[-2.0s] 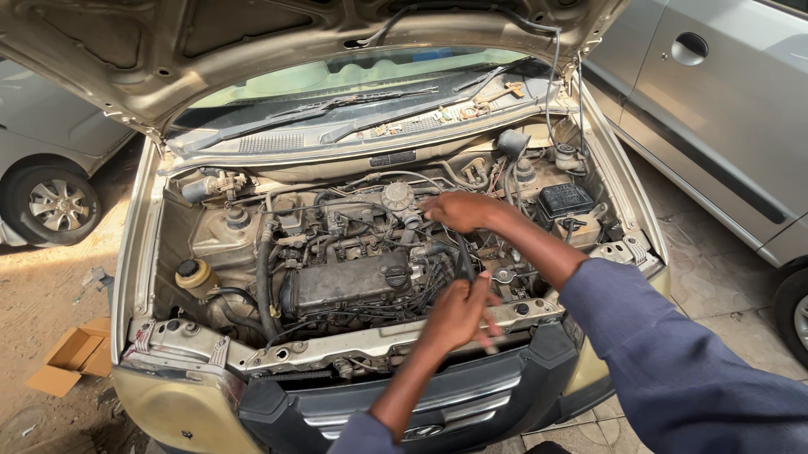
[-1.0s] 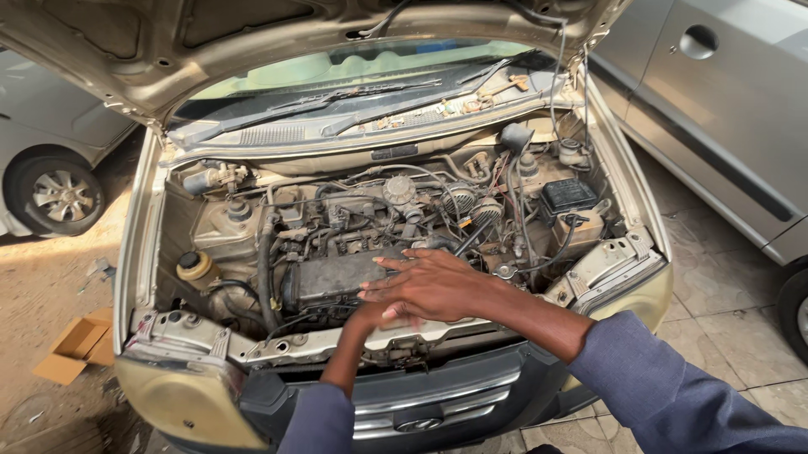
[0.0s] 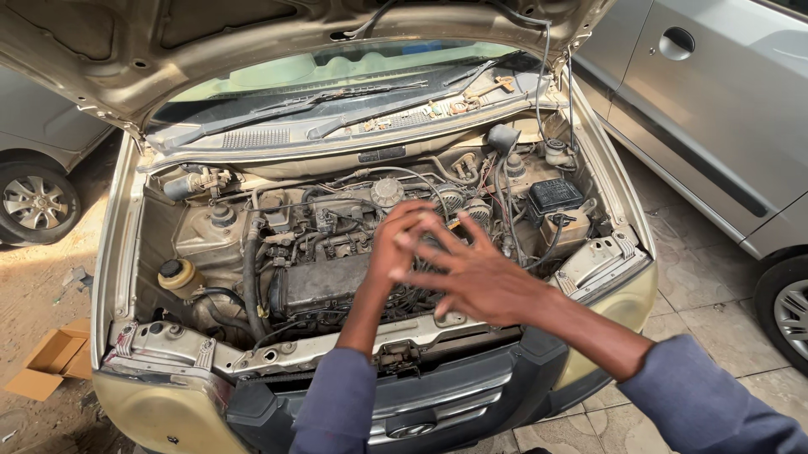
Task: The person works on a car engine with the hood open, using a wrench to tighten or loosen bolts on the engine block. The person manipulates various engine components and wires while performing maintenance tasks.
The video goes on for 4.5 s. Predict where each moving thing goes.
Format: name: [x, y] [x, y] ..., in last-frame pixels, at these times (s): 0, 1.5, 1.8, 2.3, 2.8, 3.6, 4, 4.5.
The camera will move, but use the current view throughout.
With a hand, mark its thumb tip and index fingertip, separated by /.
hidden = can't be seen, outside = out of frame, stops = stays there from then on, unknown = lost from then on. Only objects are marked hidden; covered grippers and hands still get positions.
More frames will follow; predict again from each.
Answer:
black T-handle socket wrench: [429, 259] [442, 242] [459, 232] [452, 239] [431, 255] [465, 254] [434, 243] [432, 260]
left hand: [426, 222]/[436, 216] [458, 213]/[486, 211] [476, 312]/[480, 303] [450, 222]/[471, 208] [417, 224]/[420, 224] [482, 264]/[502, 300] [444, 224]/[478, 231] [403, 252]/[410, 230]
right hand: [433, 309]/[392, 274] [377, 312]/[345, 289] [399, 292]/[367, 288] [399, 306]/[362, 313] [450, 295]/[416, 263] [422, 220]/[412, 210] [372, 318]/[366, 289] [379, 336]/[347, 300]

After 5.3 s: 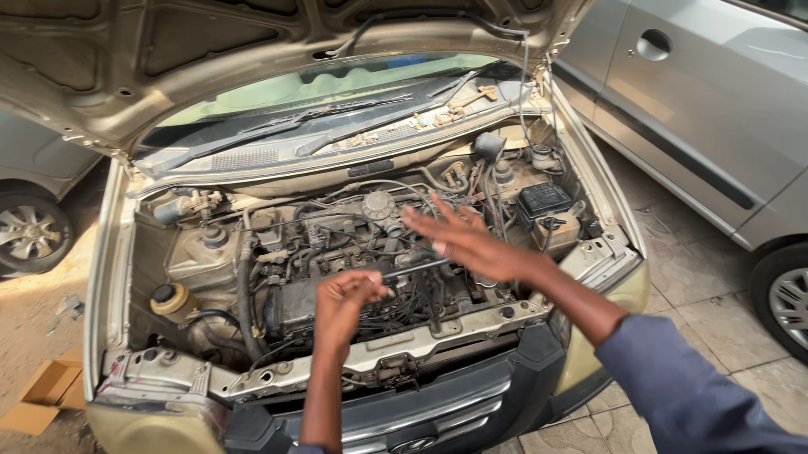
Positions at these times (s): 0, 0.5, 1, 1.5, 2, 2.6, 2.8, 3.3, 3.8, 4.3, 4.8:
black T-handle socket wrench: [417, 267] [447, 277] [418, 265] [431, 261] [438, 268] [422, 267] [425, 266] [456, 287] [418, 273] [424, 265] [425, 266]
left hand: [377, 276]/[381, 276] [480, 299]/[491, 308] [429, 233]/[450, 219] [392, 300]/[406, 289] [446, 244]/[457, 225] [391, 267]/[389, 274] [394, 283]/[388, 306] [488, 305]/[502, 329] [423, 246]/[457, 254] [415, 307]/[417, 292] [430, 252]/[435, 234]
right hand: [437, 245]/[406, 219] [406, 236]/[370, 236] [364, 344]/[330, 346] [379, 333]/[327, 339] [381, 337]/[334, 351] [450, 265]/[431, 232] [436, 238]/[420, 220] [397, 264]/[400, 256] [381, 372]/[374, 349] [384, 367]/[357, 345] [387, 369]/[354, 357]

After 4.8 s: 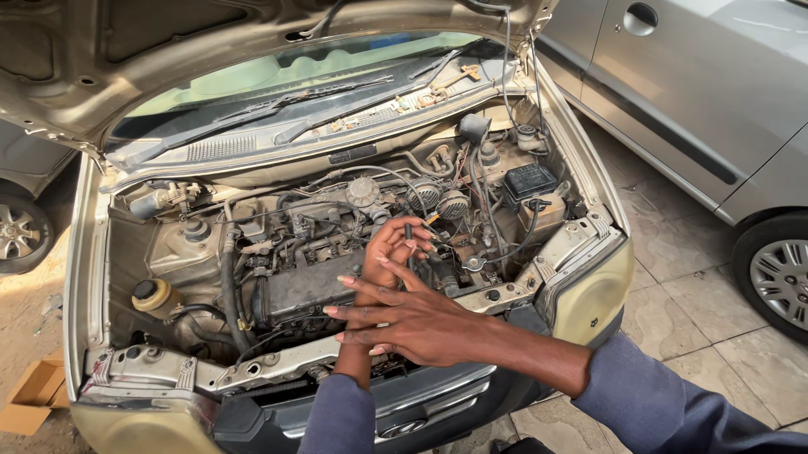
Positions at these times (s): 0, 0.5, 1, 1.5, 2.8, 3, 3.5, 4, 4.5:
black T-handle socket wrench: [410, 252] [409, 240] [433, 259] [452, 242] [443, 250] [416, 248] [397, 252] [398, 264] [426, 277]
left hand: [416, 238]/[420, 220] [376, 236]/[377, 241] [432, 292]/[446, 312] [476, 237]/[481, 244] [440, 255]/[452, 227] [414, 244]/[415, 216] [380, 249]/[366, 270] [376, 283]/[384, 313] [455, 297]/[457, 320]
right hand: [374, 356]/[340, 346] [433, 246]/[398, 231] [410, 211]/[405, 215] [362, 275]/[357, 264] [371, 335]/[334, 325] [383, 334]/[345, 315] [414, 255]/[390, 237] [399, 238]/[379, 219] [360, 234]/[369, 218]

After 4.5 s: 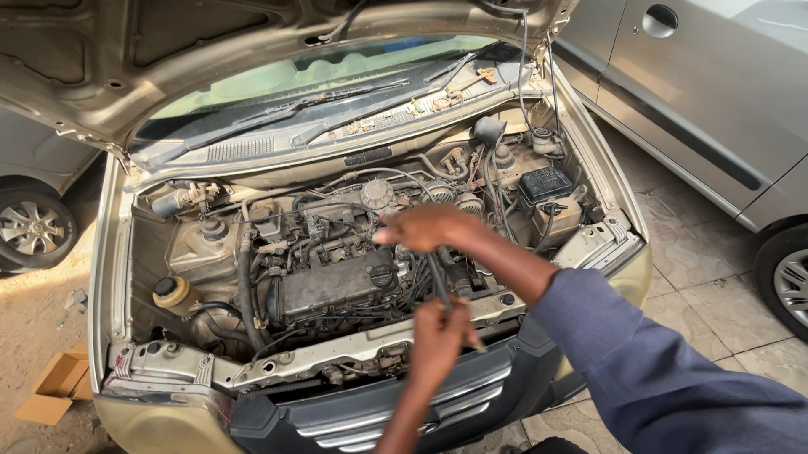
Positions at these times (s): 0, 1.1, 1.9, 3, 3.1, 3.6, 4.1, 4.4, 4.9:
black T-handle socket wrench: [439, 280] [457, 259] [404, 245] [435, 238] [415, 234] [411, 234] [424, 237] [422, 247] [413, 258]
left hand: [468, 301]/[470, 323] [410, 270]/[420, 258] [387, 219]/[388, 214] [448, 207]/[484, 222] [417, 206]/[454, 209] [432, 307]/[435, 298] [400, 232]/[420, 211] [431, 217]/[425, 212] [370, 245]/[382, 254]
right hand: [375, 236]/[383, 220] [364, 338]/[338, 319] [415, 258]/[397, 231] [370, 286]/[366, 265] [364, 305]/[360, 290] [364, 325]/[352, 310] [382, 327]/[350, 304] [386, 327]/[346, 310] [437, 245]/[421, 224]

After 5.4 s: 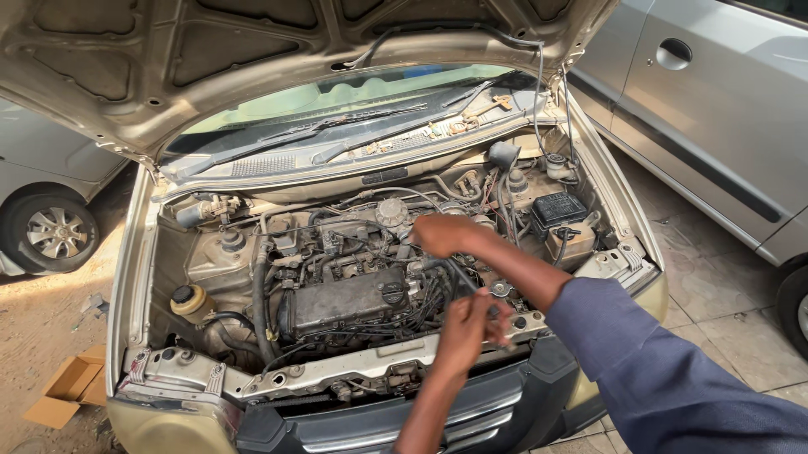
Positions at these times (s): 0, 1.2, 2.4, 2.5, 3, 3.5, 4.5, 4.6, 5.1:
black T-handle socket wrench: [463, 276] [430, 260] [457, 257] [462, 260] [460, 243] [444, 248] [421, 257] [420, 255] [437, 266]
left hand: [481, 293]/[503, 315] [421, 234]/[435, 217] [458, 274]/[475, 297] [475, 273]/[487, 289] [473, 257]/[485, 255] [414, 239]/[432, 226] [386, 245]/[391, 275] [388, 251]/[397, 282] [455, 282]/[467, 312]
right hand: [415, 238]/[431, 247] [376, 344]/[347, 334] [418, 220]/[444, 230] [415, 237]/[432, 239] [379, 294]/[398, 286] [385, 323]/[369, 313] [445, 249]/[420, 241] [442, 240]/[425, 243] [409, 237]/[415, 239]

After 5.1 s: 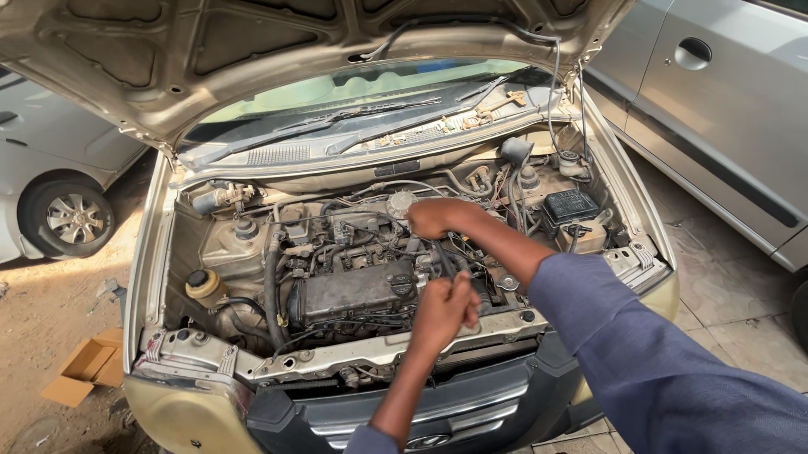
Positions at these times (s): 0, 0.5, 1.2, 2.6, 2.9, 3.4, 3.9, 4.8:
black T-handle socket wrench: [446, 260] [442, 239] [457, 243] [472, 248] [479, 255] [453, 250] [454, 259] [455, 262]
left hand: [464, 275]/[475, 305] [454, 213]/[484, 235] [435, 280]/[445, 282] [459, 262]/[457, 299] [507, 273]/[520, 300] [472, 207]/[495, 234] [458, 388]/[469, 392] [465, 244]/[468, 242]
right hand: [419, 230]/[425, 232] [376, 290]/[376, 283] [378, 303]/[362, 292] [466, 212]/[450, 213] [460, 217]/[454, 220] [405, 304]/[380, 309] [399, 328]/[370, 338] [412, 340]/[380, 344]

